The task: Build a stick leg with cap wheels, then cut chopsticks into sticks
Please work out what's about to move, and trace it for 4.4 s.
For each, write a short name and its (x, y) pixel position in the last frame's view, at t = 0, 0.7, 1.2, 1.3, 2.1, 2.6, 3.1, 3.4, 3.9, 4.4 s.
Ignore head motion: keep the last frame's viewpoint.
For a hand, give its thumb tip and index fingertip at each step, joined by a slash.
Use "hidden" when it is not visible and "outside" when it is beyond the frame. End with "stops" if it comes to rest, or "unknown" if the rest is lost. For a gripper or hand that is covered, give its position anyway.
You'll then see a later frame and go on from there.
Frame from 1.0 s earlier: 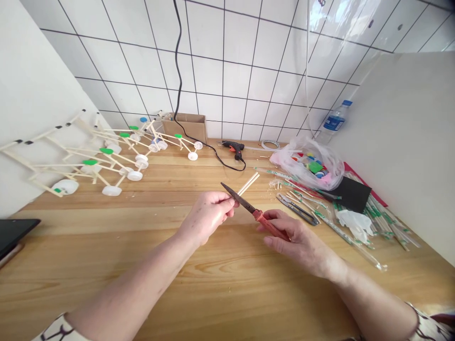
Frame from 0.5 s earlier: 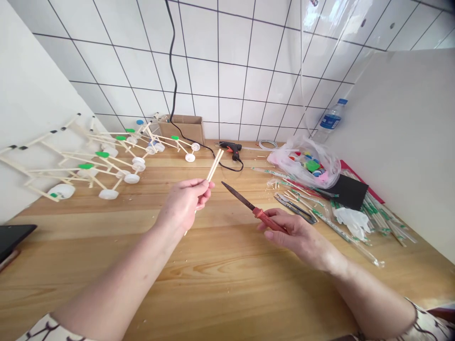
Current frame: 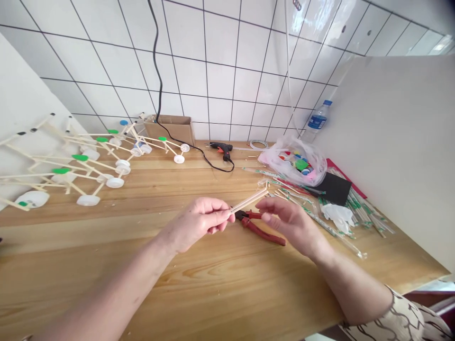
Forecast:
red-handled pliers: (249, 221) (249, 221) (249, 221) (249, 221) (249, 221) (250, 218) (249, 215) (249, 209) (243, 213) (240, 217)
wooden chopstick: (236, 210) (247, 223) (248, 223) (248, 223) (247, 222) (225, 199) (209, 189) (204, 187) (214, 189) (229, 198)
wooden chopstick: (235, 207) (247, 221) (247, 221) (248, 221) (247, 220) (223, 198) (208, 188) (202, 186) (212, 187) (228, 197)
left hand: (233, 212)/(232, 224) (242, 226)/(242, 239) (244, 227)/(244, 238) (244, 225)/(245, 237) (241, 222)/(239, 237) (224, 204)/(223, 215) (215, 193)/(215, 199) (208, 190)/(210, 193) (213, 192)/(217, 199) (227, 204)/(221, 221)
right hand: (259, 220)/(255, 214) (281, 208)/(272, 213) (279, 210)/(273, 214) (280, 209)/(275, 213) (280, 209)/(276, 214) (258, 222)/(260, 216) (256, 225)/(259, 234) (258, 224)/(252, 230) (255, 230)/(245, 225) (252, 239)/(240, 222)

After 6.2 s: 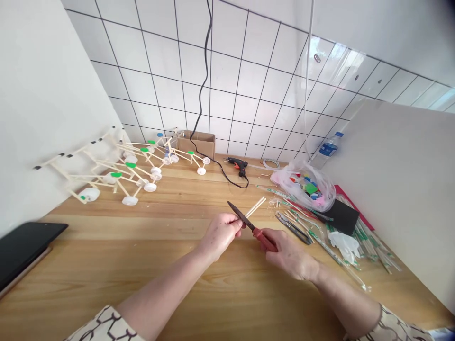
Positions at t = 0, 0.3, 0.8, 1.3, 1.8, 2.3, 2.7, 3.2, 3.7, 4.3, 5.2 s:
red-handled pliers: (255, 231) (255, 231) (257, 234) (259, 234) (257, 234) (255, 232) (255, 233) (259, 235) (260, 230) (265, 228) (258, 236)
wooden chopstick: (242, 218) (242, 217) (243, 221) (245, 220) (244, 220) (241, 220) (241, 220) (245, 222) (236, 216) (224, 210) (219, 222)
left hand: (245, 221)/(245, 232) (244, 221)/(241, 234) (246, 228)/(246, 237) (247, 227)/(248, 236) (247, 227)/(247, 236) (247, 225)/(245, 234) (248, 225)/(246, 233) (252, 226)/(249, 234) (245, 217)/(242, 225) (230, 211)/(229, 217) (248, 226)/(244, 243)
right hand: (273, 255)/(269, 249) (272, 255)/(270, 249) (269, 260)/(269, 252) (266, 256)/(258, 246) (269, 251)/(264, 251) (267, 252)/(260, 248) (267, 251)/(262, 250) (271, 259)/(267, 251) (272, 253)/(268, 246) (280, 250)/(273, 244) (272, 257)/(263, 247)

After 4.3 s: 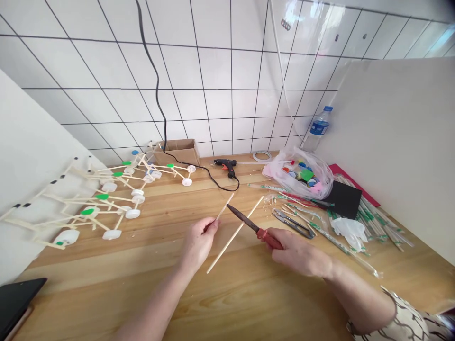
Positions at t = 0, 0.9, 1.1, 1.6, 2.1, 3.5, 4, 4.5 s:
red-handled pliers: (260, 233) (255, 243) (257, 245) (253, 239) (260, 248) (262, 253) stops
wooden chopstick: (235, 235) (237, 234) (238, 236) (236, 236) (238, 254) (242, 247) (243, 251) hidden
wooden chopstick: (215, 221) (212, 234) stops
left hand: (220, 222)/(222, 228) (240, 238)/(238, 257) (241, 239)/(238, 261) (245, 236)/(243, 245) (247, 246)/(249, 257) (244, 252)/(249, 265) (244, 253)/(248, 267) unknown
right hand: (280, 255)/(271, 249) (272, 264)/(261, 254) (273, 262)/(263, 254) (272, 257)/(265, 253) (280, 271)/(278, 270) (281, 275)/(282, 278) (285, 284)/(284, 283) (282, 280)/(283, 282)

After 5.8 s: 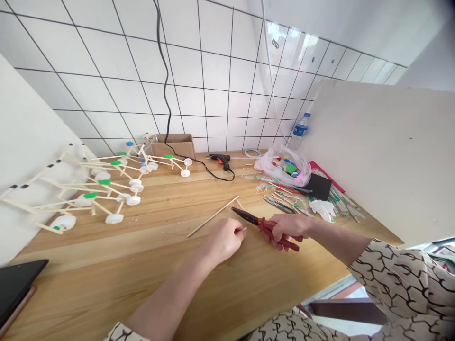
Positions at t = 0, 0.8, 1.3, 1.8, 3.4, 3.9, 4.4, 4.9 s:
red-handled pliers: (264, 224) (256, 219) (258, 233) (263, 238) (265, 237) (262, 232) (263, 226) (261, 227)
wooden chopstick: (237, 233) (229, 244) stops
wooden chopstick: (213, 216) (218, 212) (218, 201) (225, 197) (238, 215) (236, 215) (238, 218) (235, 219)
left hand: (243, 231)/(240, 244) (219, 212)/(219, 217) (220, 200)/(220, 205) (224, 199)/(225, 205) (238, 217)/(239, 224) (237, 217)/(237, 223) (237, 221)/(238, 226) (233, 222)/(236, 229)
right hand: (278, 242)/(271, 242) (272, 222)/(260, 220) (277, 231)/(260, 227) (273, 239)/(260, 236) (267, 241)/(265, 237) (265, 241)/(262, 238) (270, 245)/(262, 240) unknown

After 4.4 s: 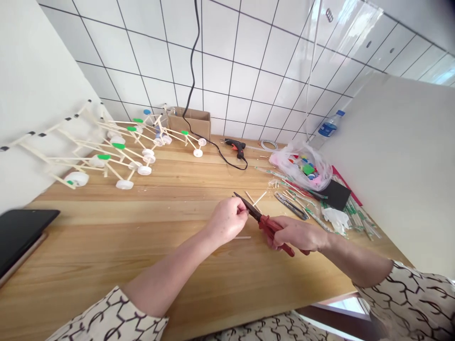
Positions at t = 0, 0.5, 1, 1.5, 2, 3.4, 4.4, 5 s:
red-handled pliers: (264, 222) (262, 222) (260, 223) (259, 224) (269, 207) stops
wooden chopstick: (248, 210) (244, 211) (242, 213) (237, 215) (207, 187) (189, 198) stops
short wooden stick piece: (252, 202) (252, 202) (252, 202) (252, 202) (252, 202) (231, 203) (245, 207) (249, 210)
short wooden stick piece: hidden hidden hidden hidden (231, 150) hidden (255, 206) (256, 211)
left hand: (245, 213)/(246, 218) (241, 214)/(242, 220) (238, 214)/(240, 221) (237, 215)/(239, 222) (210, 187)/(210, 190) (223, 202)/(227, 203) (254, 205)/(251, 208) (259, 211)/(257, 213)

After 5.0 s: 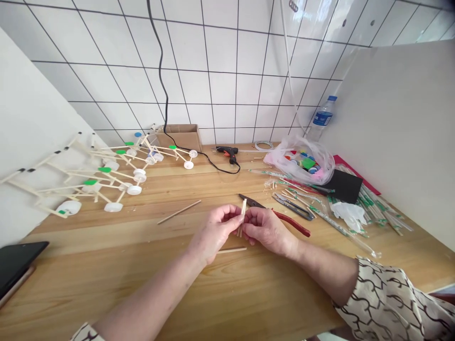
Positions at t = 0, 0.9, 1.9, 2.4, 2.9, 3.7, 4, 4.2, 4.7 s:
right hand: (241, 229)/(242, 228) (244, 229)/(247, 230) (247, 226)/(251, 233) (248, 227)/(250, 234) (247, 229)/(247, 235) (243, 232)/(246, 238) (243, 232)/(248, 239) (243, 232)/(249, 238) (240, 231)/(241, 235)

